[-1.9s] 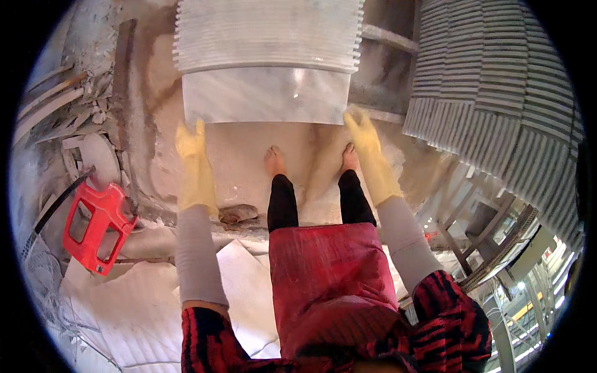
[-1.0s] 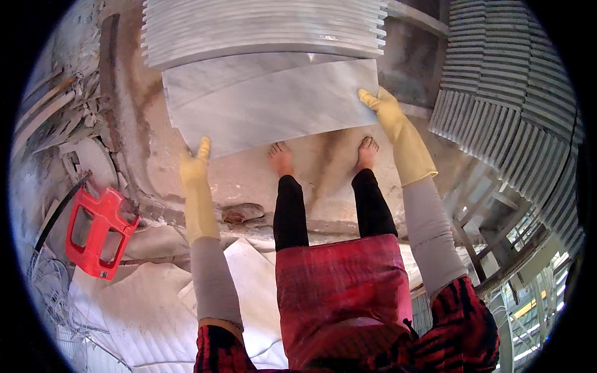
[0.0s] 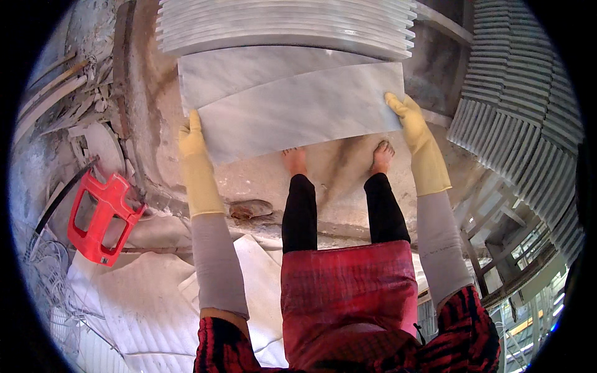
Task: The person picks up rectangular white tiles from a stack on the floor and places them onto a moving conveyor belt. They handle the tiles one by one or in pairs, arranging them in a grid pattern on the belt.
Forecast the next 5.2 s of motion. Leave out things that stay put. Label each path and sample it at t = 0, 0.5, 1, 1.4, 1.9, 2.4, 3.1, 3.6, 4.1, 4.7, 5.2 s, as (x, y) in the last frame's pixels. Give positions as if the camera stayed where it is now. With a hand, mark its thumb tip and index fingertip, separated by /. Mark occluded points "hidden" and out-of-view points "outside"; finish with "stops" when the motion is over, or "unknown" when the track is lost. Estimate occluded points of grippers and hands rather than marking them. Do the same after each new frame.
white marble tile: (300, 106) (299, 113) (300, 111) (299, 120) (296, 137) (295, 142) (344, 234) (368, 361) (423, 343) (451, 309) (476, 303)
white marble tile: (243, 70) (243, 70) (254, 66) (261, 75) (270, 93) (267, 105) (292, 229) hidden outside (494, 339) (515, 326)
left hand: (192, 110)/(196, 119) (184, 97)/(198, 101) (179, 101)/(195, 105) (184, 98)/(202, 102) (184, 102)/(198, 109) (191, 115)/(199, 121) (205, 210)/(223, 198) (182, 357)/(198, 296) (450, 367)/(429, 298) (530, 246)/(508, 221) (544, 244)/(528, 222)
right hand: (387, 94)/(381, 93) (385, 95)/(380, 97) (382, 92)/(378, 96) (387, 109)/(383, 112) (373, 132)/(375, 139) (373, 130)/(372, 134) (434, 225)/(428, 214) (439, 351)/(431, 333) (435, 351)/(430, 337) (440, 334)/(434, 322) (455, 330)/(446, 321)

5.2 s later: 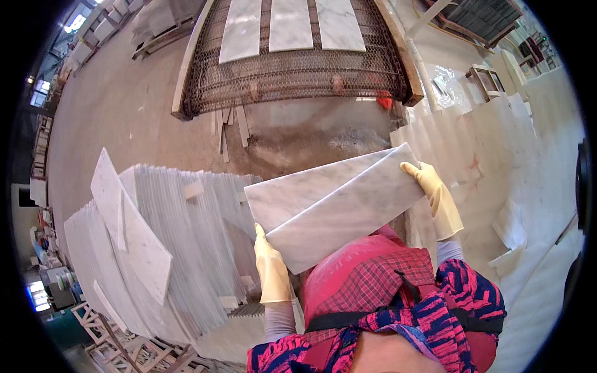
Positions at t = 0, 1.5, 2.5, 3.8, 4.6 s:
white marble tile: (347, 209) (308, 132) (308, 142) (318, 134) (315, 131)
white marble tile: (303, 188) (266, 156) (267, 169) (276, 156) (271, 152)
left hand: (254, 224)/(267, 227) (272, 216)/(285, 204) (288, 210)/(286, 204) (263, 196)/(278, 194) (250, 191)/(264, 189)
right hand: (402, 165)/(404, 169) (284, 72)/(301, 72) (336, 166)/(339, 170) (342, 169)/(337, 175) (337, 169)/(327, 170)

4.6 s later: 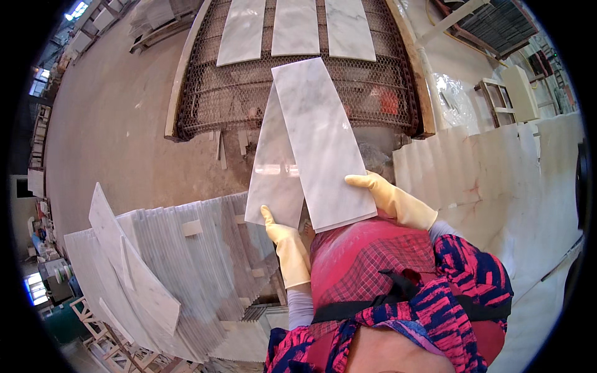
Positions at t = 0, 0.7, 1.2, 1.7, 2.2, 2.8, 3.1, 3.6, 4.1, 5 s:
white marble tile: (322, 142) (363, 156) (364, 147) (357, 148) (359, 151) (354, 147) (352, 146) (354, 145) (350, 143) (345, 136)
white marble tile: (276, 163) (282, 152) (266, 158) (218, 155) (222, 149) (231, 145) (231, 143) (234, 137) stops
white marble tile: (347, 224) (369, 234) (374, 213) (363, 222) (363, 226) (360, 223) (356, 223) (350, 222) hidden hidden
left hand: (261, 206)/(274, 201) (263, 203)/(272, 196) (255, 199)/(255, 187) (222, 199)/(223, 187) (228, 196)/(231, 186) (238, 192)/(243, 185) (240, 193)/(245, 187) (236, 190)/(243, 185) (244, 199)/(236, 192) (235, 189)/(232, 184)
right hand: (349, 179)/(337, 180) (388, 190)/(369, 187) (397, 170)/(375, 164) (384, 179)/(364, 175) (384, 182)/(367, 178) (383, 179)/(367, 176) (386, 172)/(365, 168) (383, 170)/(360, 172) (362, 176)/(349, 179) (361, 171)/(350, 176)

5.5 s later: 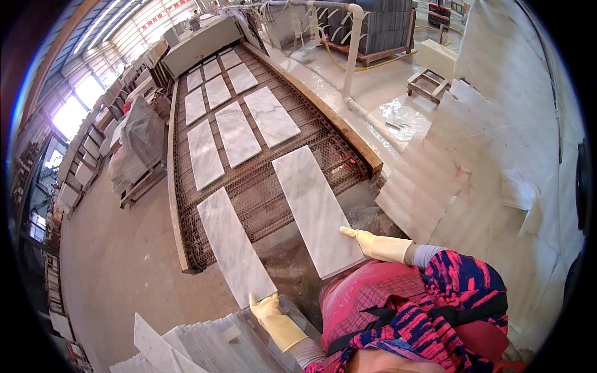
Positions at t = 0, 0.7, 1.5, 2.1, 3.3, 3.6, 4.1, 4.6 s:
white marble tile: (317, 210) (314, 208) (313, 208) (312, 206) (309, 206) (302, 209) (283, 218) (280, 219)
white marble tile: hidden hidden hidden hidden hidden (338, 225) (330, 215) (333, 210)
left hand: (255, 296)/(252, 294) (250, 295)/(253, 288) (249, 295)/(252, 287) (250, 295)/(253, 287) (318, 260)/(315, 254) (310, 263)/(302, 258) (268, 261)/(269, 253) (270, 255)/(268, 249)
right hand: (338, 229)/(334, 239) (340, 225)/(336, 234) (339, 223)/(334, 232) (339, 222)/(336, 231) (342, 220)/(327, 236) (329, 231)/(323, 242) (344, 222)/(336, 225) (351, 210)/(341, 215)

